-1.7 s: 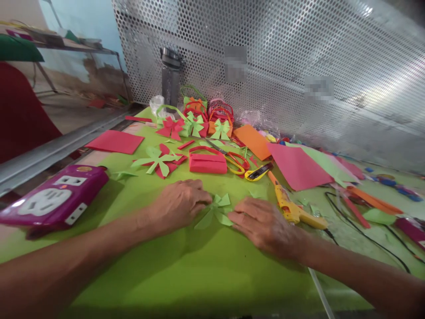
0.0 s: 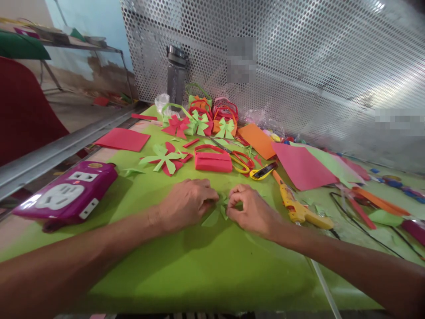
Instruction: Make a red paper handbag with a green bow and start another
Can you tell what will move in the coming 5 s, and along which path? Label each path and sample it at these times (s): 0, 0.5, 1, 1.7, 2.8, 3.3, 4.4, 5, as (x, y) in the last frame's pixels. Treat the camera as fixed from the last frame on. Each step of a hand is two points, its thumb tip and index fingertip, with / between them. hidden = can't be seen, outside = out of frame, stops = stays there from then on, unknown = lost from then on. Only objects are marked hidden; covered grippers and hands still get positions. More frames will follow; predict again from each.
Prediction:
left hand: (209, 201)/(215, 206) (209, 202)/(214, 209) (208, 201)/(219, 210) (210, 202)/(218, 210) (221, 193)/(224, 197) (207, 196)/(210, 201) (202, 200)/(219, 211) (205, 199)/(219, 211)
right hand: (231, 210)/(233, 217) (231, 208)/(232, 215) (230, 208)/(230, 214) (228, 209)/(224, 215) (233, 214)/(225, 215) (233, 211)/(228, 215) (240, 223)/(239, 220) (241, 224)/(235, 217)

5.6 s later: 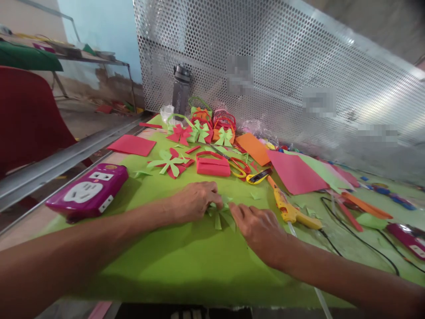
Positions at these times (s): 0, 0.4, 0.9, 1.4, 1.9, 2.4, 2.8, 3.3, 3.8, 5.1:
left hand: (207, 201)/(218, 210) (207, 203)/(219, 212) (208, 203)/(219, 211) (208, 201)/(219, 211) (208, 201)/(219, 212) (208, 201)/(219, 213) (211, 199)/(215, 209) (212, 200)/(215, 212) (207, 207)/(219, 218) (199, 207)/(216, 217)
right hand: (248, 220)/(231, 211) (237, 228)/(231, 221) (238, 216)/(227, 208) (230, 211)/(229, 215) (226, 208)/(228, 213) (224, 210)/(228, 213) (227, 213)/(227, 215) (228, 214)/(228, 217) (229, 214)/(230, 218) (247, 227)/(226, 218)

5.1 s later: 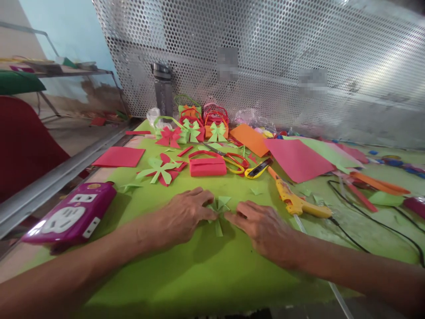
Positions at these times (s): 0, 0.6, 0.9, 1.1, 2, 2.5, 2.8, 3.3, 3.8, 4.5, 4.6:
left hand: (196, 214)/(216, 222) (184, 212)/(217, 216) (183, 212)/(216, 216) (188, 209)/(217, 216) (208, 216)/(215, 216) (212, 217)/(218, 214) (213, 205)/(220, 206) (216, 209)/(218, 208) (214, 220)/(216, 216) (209, 196)/(209, 199) (206, 194)/(208, 198)
right hand: (250, 228)/(227, 221) (257, 222)/(235, 217) (255, 220)/(236, 217) (247, 220)/(237, 219) (229, 210)/(227, 206) (230, 194)/(229, 196) (238, 182)/(237, 190) (235, 195)/(223, 182) (218, 195)/(207, 186) (219, 196)/(216, 198) (221, 195)/(218, 196)

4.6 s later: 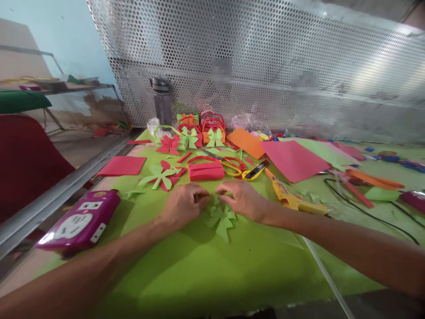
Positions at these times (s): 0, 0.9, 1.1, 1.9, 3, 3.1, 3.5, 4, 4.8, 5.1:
yellow hot glue gun: (288, 198) (290, 199) (289, 200) (270, 205) (266, 216) (266, 216) (266, 217) (269, 216) (291, 199) (286, 204)
left hand: (206, 197)/(207, 201) (208, 203)/(210, 205) (208, 202)/(210, 204) (211, 208)/(219, 209) (206, 210)/(221, 220) (207, 211)/(221, 220) (208, 213)/(223, 221) (209, 215)/(221, 221) (209, 210)/(208, 220) (208, 210)/(210, 216)
right hand: (220, 198)/(217, 198) (305, 208)/(296, 198) (309, 210)/(292, 194) (270, 227)/(267, 229) (268, 236)/(283, 247) (268, 237)/(285, 249) (268, 237)/(281, 246) (268, 236)/(282, 247) (302, 206)/(295, 187) (299, 207)/(292, 198)

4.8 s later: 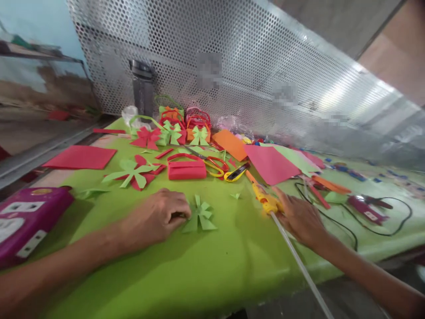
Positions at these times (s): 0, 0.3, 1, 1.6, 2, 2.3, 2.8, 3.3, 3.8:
left hand: (187, 212)/(185, 224) (186, 212)/(187, 219) (191, 209)/(191, 214) (192, 208)/(191, 213) (188, 208)/(187, 216) stops
right hand: (276, 208)/(271, 189) (274, 209)/(268, 200) (221, 232)/(204, 224) (220, 232)/(203, 224) (214, 226)/(202, 221) (212, 224)/(201, 220) (215, 220)/(202, 216) (217, 222)/(205, 222) (218, 220)/(198, 216)

